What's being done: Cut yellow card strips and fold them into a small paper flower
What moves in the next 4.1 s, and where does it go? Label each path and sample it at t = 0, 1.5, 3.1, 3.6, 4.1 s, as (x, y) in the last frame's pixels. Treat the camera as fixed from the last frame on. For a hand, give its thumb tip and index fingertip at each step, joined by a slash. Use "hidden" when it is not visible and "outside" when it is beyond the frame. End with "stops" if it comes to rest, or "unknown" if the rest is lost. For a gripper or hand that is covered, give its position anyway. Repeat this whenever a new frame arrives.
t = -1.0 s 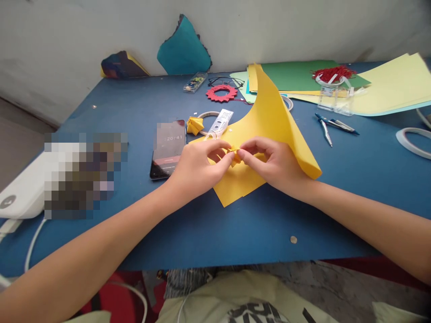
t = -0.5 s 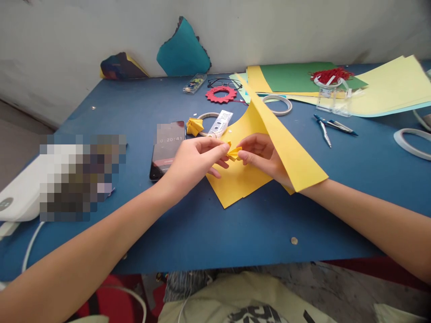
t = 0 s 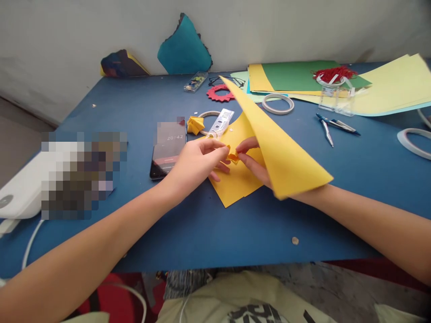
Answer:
yellow card sheet: (269, 144) (269, 144) (269, 144) (269, 144) (266, 135)
left hand: (235, 149)/(234, 152) (232, 151)/(235, 158) (231, 158)/(235, 163) (235, 163)/(230, 169) (230, 167)/(225, 176)
right hand: (241, 155)/(237, 155) (238, 155)/(239, 160) (239, 159)/(233, 157) (236, 166)/(234, 156) (259, 131)/(249, 132)

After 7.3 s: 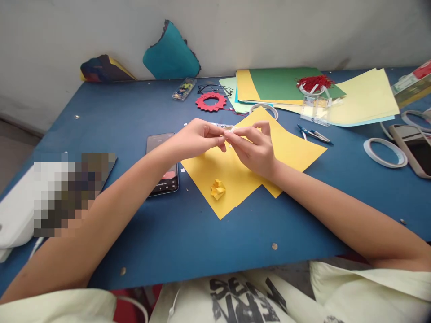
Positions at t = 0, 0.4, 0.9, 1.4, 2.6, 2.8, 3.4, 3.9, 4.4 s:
white tape roll: (221, 128) (223, 132) (223, 135) hidden (202, 137) stops
right hand: (230, 141)/(220, 136) (232, 137)/(226, 138) (238, 134)/(231, 139) (243, 148)/(230, 148) (249, 173)/(227, 180) (250, 174)/(230, 178) (248, 172)/(227, 171) stops

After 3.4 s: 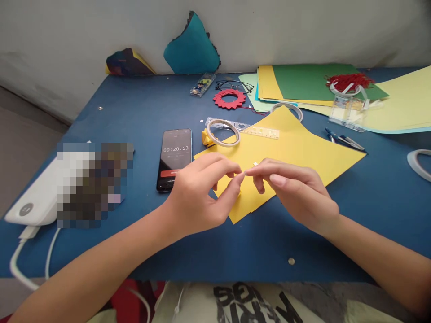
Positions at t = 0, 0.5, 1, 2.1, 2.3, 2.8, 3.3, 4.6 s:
left hand: (239, 177)/(243, 178) (236, 179)/(242, 185) (241, 178)/(243, 188) (250, 181)/(251, 200) (249, 183)/(255, 202) (249, 185)/(252, 191) (249, 182)/(253, 194) (244, 178)/(228, 197)
right hand: (274, 177)/(250, 174) (270, 176)/(246, 173) (271, 178)/(246, 174) (277, 172)/(257, 188) (277, 170)/(258, 187) (265, 173)/(260, 187) (255, 177)/(256, 192) (261, 197)/(239, 193)

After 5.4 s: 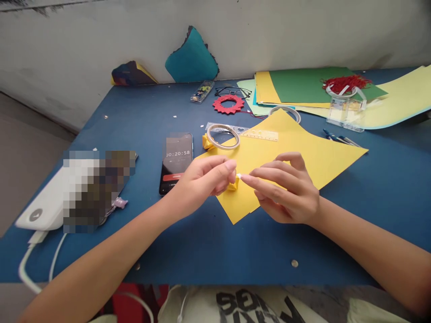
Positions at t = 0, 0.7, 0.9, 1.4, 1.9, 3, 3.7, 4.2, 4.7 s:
folded yellow paper flower: (233, 184) (233, 181) (236, 176) (238, 189) (243, 181) (243, 177) (243, 169) (240, 176) (239, 183)
left hand: (237, 164)/(230, 184) (216, 168)/(232, 166) (230, 174)/(239, 169) (237, 180)/(238, 186) (242, 181)/(242, 180) (241, 177)/(239, 171) (243, 179)/(241, 166) (234, 173)/(238, 175) (235, 179)/(238, 183)
right hand: (257, 189)/(240, 182) (241, 182)/(238, 152) (246, 179)/(244, 146) (237, 197)/(234, 161) (239, 191)/(240, 151) (243, 184)/(246, 151) (247, 175)/(250, 149) (243, 183)/(247, 153) (244, 184)/(241, 175)

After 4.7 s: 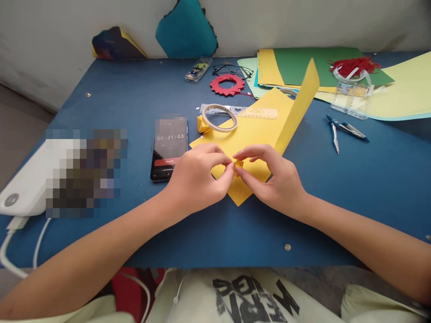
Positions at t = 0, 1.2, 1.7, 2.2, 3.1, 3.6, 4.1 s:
folded yellow paper flower: (236, 168) (245, 167) (245, 172) (243, 178) (235, 182) (237, 201) (239, 172)
left hand: (231, 165)/(235, 169) (251, 165)/(253, 166) (253, 167)/(254, 170) (248, 168)/(257, 178) (240, 162)/(243, 181) (239, 169)/(234, 192) (231, 161)/(231, 179)
right hand: (241, 169)/(238, 159) (250, 168)/(260, 139) (256, 168)/(257, 144) (257, 166)/(252, 170) (245, 182)/(244, 179) (252, 200)/(241, 201) (251, 175)/(241, 178)

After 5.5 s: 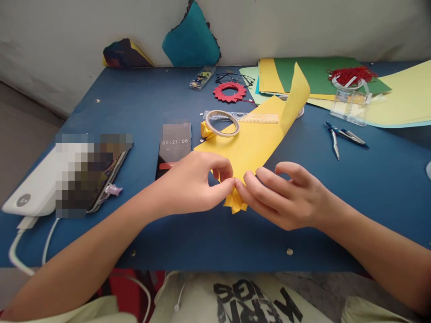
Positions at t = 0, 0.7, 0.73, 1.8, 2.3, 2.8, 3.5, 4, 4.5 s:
folded yellow paper flower: (236, 198) (234, 189) (234, 189) (231, 180) (223, 177) (223, 182) stops
left hand: (231, 181)/(231, 190) (230, 174)/(229, 184) (229, 174)/(230, 184) (234, 171)/(232, 171) (233, 167)/(232, 172) (233, 168)/(233, 176) (228, 167)/(228, 171) (229, 168)/(228, 172) (231, 165)/(231, 174)
right hand: (246, 193)/(240, 185) (246, 190)/(240, 178) (246, 190)/(240, 178) (247, 188)/(244, 179) (248, 188)/(244, 178) (248, 189)/(242, 179) (249, 183)/(241, 176) stops

